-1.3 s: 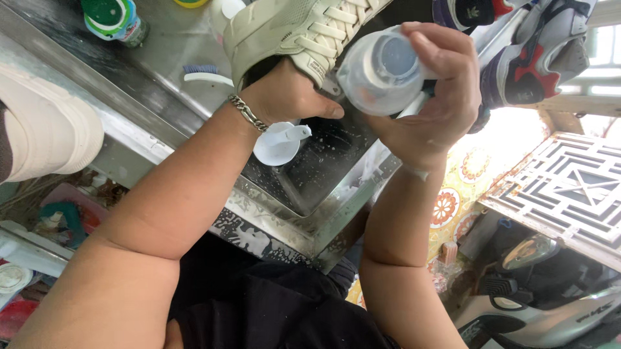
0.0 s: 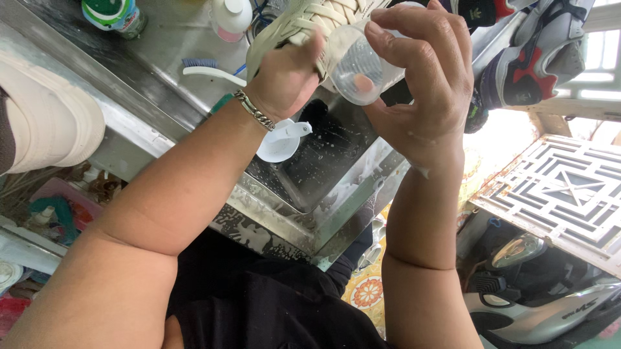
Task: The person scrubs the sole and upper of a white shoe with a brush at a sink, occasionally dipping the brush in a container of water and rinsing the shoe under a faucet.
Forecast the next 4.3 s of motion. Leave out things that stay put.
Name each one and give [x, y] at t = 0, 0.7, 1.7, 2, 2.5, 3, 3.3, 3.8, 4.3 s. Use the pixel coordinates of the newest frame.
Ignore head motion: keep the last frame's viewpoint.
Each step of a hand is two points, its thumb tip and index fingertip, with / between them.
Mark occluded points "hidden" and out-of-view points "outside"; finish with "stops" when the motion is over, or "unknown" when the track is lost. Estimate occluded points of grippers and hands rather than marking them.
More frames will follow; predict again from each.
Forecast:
white sneaker: [301, 29] [310, 31] [325, 66] [299, 109] [253, 191] [243, 199] [243, 199] [261, 197] [307, 142]
clear plastic cup: [369, 60] [358, 49] [433, 171] [438, 198] [351, 265] [299, 303] [298, 298] [313, 318] [341, 305]
left hand: [317, 46]/[355, 9] [273, 2]/outside [358, 111]/[362, 95] [327, 149]/[338, 133] [302, 226]/[305, 219] [309, 232]/[302, 209] [309, 230]/[303, 212] [316, 227]/[321, 203] [305, 214]/[306, 207]
right hand: [346, 71]/[372, 34] [345, 58]/[368, 24] [417, 184]/[476, 153] [413, 210]/[477, 186] [328, 263]/[375, 255] [298, 294]/[294, 309] [308, 293]/[292, 309] [306, 310]/[324, 323] [353, 301]/[358, 321]

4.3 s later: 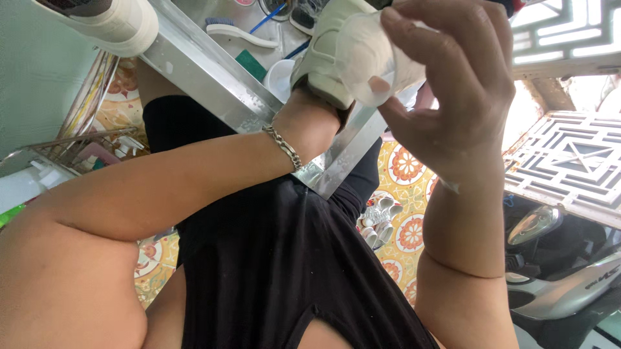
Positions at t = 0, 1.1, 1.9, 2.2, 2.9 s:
white sneaker: [330, 48] [342, 55] [341, 52] [325, 27] outside
clear plastic cup: [378, 58] [408, 88] [434, 64] [442, 78] [387, 110]
left hand: [329, 123]/[329, 121] [338, 119]/[346, 106] [333, 119]/[336, 109] [314, 99]/[303, 101] outside
right hand: [387, 81]/[397, 32] [403, 99]/[425, 63] [409, 87]/[467, 39] [401, 101]/[472, 62] [365, 121]/[410, 99]

